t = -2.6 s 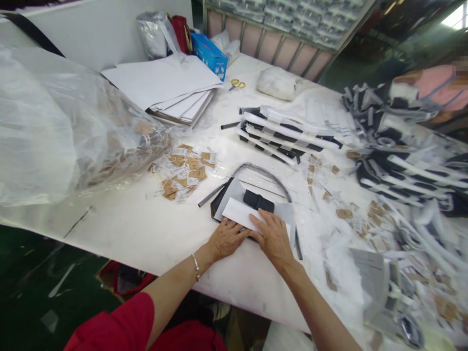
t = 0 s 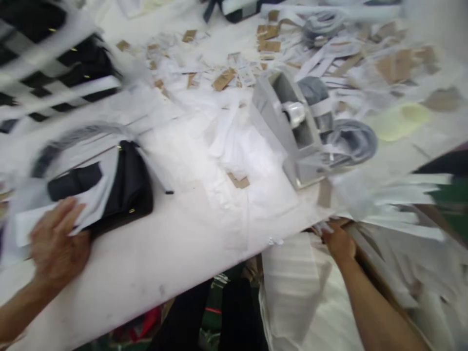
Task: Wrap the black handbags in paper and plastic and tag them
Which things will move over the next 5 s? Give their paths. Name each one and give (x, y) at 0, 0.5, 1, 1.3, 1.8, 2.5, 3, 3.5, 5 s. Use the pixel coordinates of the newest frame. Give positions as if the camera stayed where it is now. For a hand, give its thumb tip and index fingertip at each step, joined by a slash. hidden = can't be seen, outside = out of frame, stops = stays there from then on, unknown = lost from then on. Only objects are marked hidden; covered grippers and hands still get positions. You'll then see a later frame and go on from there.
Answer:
black handbag with tissue-covered flap: (79, 195) (79, 195) (79, 195) (79, 195) (92, 203) (84, 204) (66, 207) (92, 205) (47, 189)
white rectangular foam pad: (60, 214) (60, 214) (60, 214) (60, 214) (60, 214) (60, 214) (60, 214) (60, 214) outside
long white foam strip: hidden hidden outside (112, 244) (117, 240) (108, 232) (71, 235) (109, 237) (57, 193)

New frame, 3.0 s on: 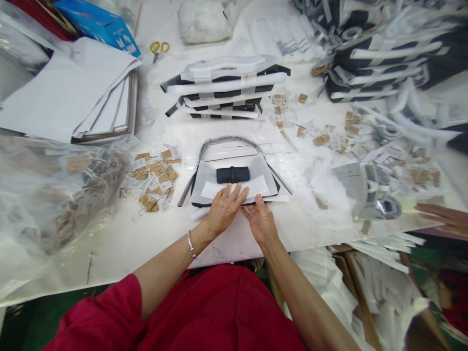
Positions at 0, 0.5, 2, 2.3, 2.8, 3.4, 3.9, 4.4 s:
black handbag with tissue-covered flap: (233, 184) (234, 186) (229, 171) (226, 168) (234, 185) (248, 190) stops
white rectangular foam pad: (235, 189) (235, 189) (224, 169) (221, 164) (232, 190) (248, 197) (244, 197) (245, 198)
long white foam strip: (245, 202) (242, 207) (233, 179) (230, 177) (237, 210) (256, 219) stops
translucent tissue paper strip: hidden hidden (285, 171) (278, 186) (252, 223) (253, 233) (268, 166) (261, 177)
left hand: (235, 201)/(247, 189) (241, 207)/(247, 193) (227, 186)/(221, 169) (222, 186)/(216, 169) (239, 200)/(247, 189) (254, 207)/(260, 201) (248, 207)/(255, 201) (248, 209)/(255, 202)
right hand: (258, 195)/(257, 192) (252, 193)/(254, 196) (290, 189)/(290, 188) (282, 191)/(280, 194) (253, 247)/(248, 246) (271, 178)/(268, 184) (260, 171)/(270, 159) (261, 170)/(264, 167)

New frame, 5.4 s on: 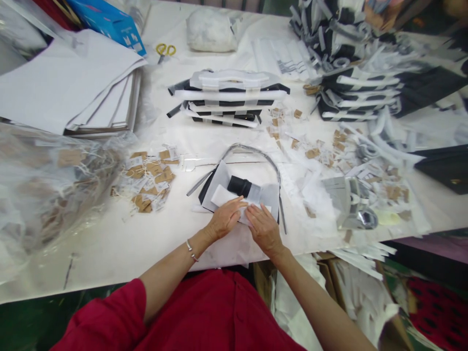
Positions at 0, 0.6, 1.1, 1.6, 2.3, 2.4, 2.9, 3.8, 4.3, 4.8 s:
translucent tissue paper strip: (250, 200) (250, 206) (243, 231) (244, 240) (251, 206) (251, 205) (252, 203) (255, 200) (258, 202) (260, 201)
piece of clear tape: hidden hidden hidden hidden hidden hidden hidden (373, 211) (377, 226) (365, 238)
left hand: (238, 212)/(246, 204) (248, 222)/(248, 219) (250, 226)/(249, 218) (249, 225)/(249, 219) (247, 215)/(248, 205) (247, 212)/(248, 202) (249, 220)/(255, 217) (252, 225)/(255, 215) stops
right hand: (249, 221)/(243, 212) (247, 260)/(238, 249) (240, 257)/(232, 255) (241, 262)/(233, 260) (255, 201)/(255, 204) (254, 201)/(254, 205) (251, 197)/(253, 204) (377, 214)/(370, 215) (386, 226)/(381, 227) (365, 246)/(375, 254)

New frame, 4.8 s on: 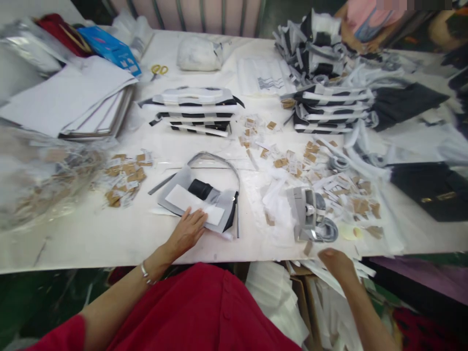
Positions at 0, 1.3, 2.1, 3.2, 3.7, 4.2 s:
black handbag with tissue-covered flap: (198, 199) (190, 202) (191, 195) (186, 192) (184, 192) (189, 194)
translucent tissue paper strip: (208, 205) (206, 205) (207, 195) stops
piece of clear tape: (317, 252) (210, 204) hidden hidden hidden hidden
left hand: (201, 227)/(208, 218) (197, 230)/(207, 219) (169, 197)/(170, 188) (172, 216)/(167, 200) (172, 210)/(169, 203) unknown
right hand: (316, 260)/(323, 269) (210, 198)/(218, 186) (202, 214)/(200, 203) (179, 209)/(177, 196) (180, 204)/(179, 196) (176, 219)/(175, 203)

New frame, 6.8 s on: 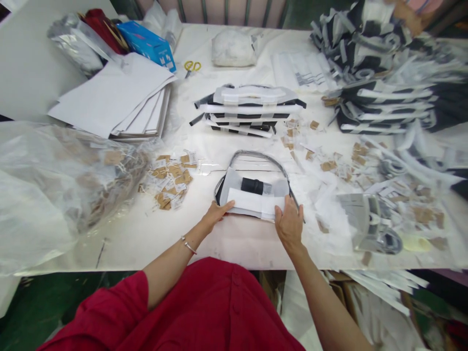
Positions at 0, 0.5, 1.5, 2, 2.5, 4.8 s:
black handbag with tissue-covered flap: (253, 195) (249, 194) (238, 190) (221, 177) (221, 178) (253, 223)
white rectangular foam pad: (255, 203) (249, 200) (239, 196) (220, 181) (219, 182) (255, 230)
long white foam strip: hidden hidden (254, 210) (239, 186) (241, 185) (255, 249)
translucent tissue paper strip: (268, 200) (268, 200) (253, 196) (231, 176) (230, 175) (269, 227)
translucent tissue paper strip: hidden hidden (322, 189) (293, 181) (271, 164) (246, 174)
left hand: (234, 201)/(225, 201) (230, 200)/(226, 202) (217, 203)/(216, 200) (204, 201)/(202, 193) (204, 201)/(202, 195) (230, 231)/(223, 221)
right hand: (277, 208)/(286, 195) (261, 205)/(271, 189) (327, 194)/(323, 193) (303, 198)/(303, 201) (277, 172)/(274, 173) (240, 168)/(242, 163)

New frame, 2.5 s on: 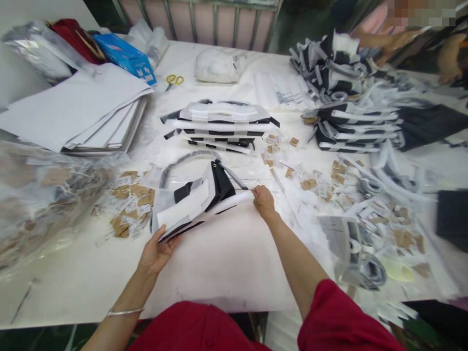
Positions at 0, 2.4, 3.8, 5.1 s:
black handbag with tissue-covered flap: (192, 200) (222, 257) (241, 232) (238, 233)
white rectangular foam pad: (186, 207) (222, 267) (237, 241) (237, 241)
long white foam strip: (208, 212) (215, 300) (239, 272) (239, 272)
translucent tissue paper strip: (201, 197) (235, 264) (250, 239) (250, 239)
translucent tissue paper strip: (250, 183) (223, 194) (215, 249) (218, 240)
left hand: (169, 229)/(169, 220) (191, 271)/(190, 253) (214, 241)/(208, 250) (209, 255)/(215, 258)
right hand: (255, 192)/(253, 193) (216, 187)/(220, 182) (219, 262)/(201, 257) (206, 293)/(204, 284)

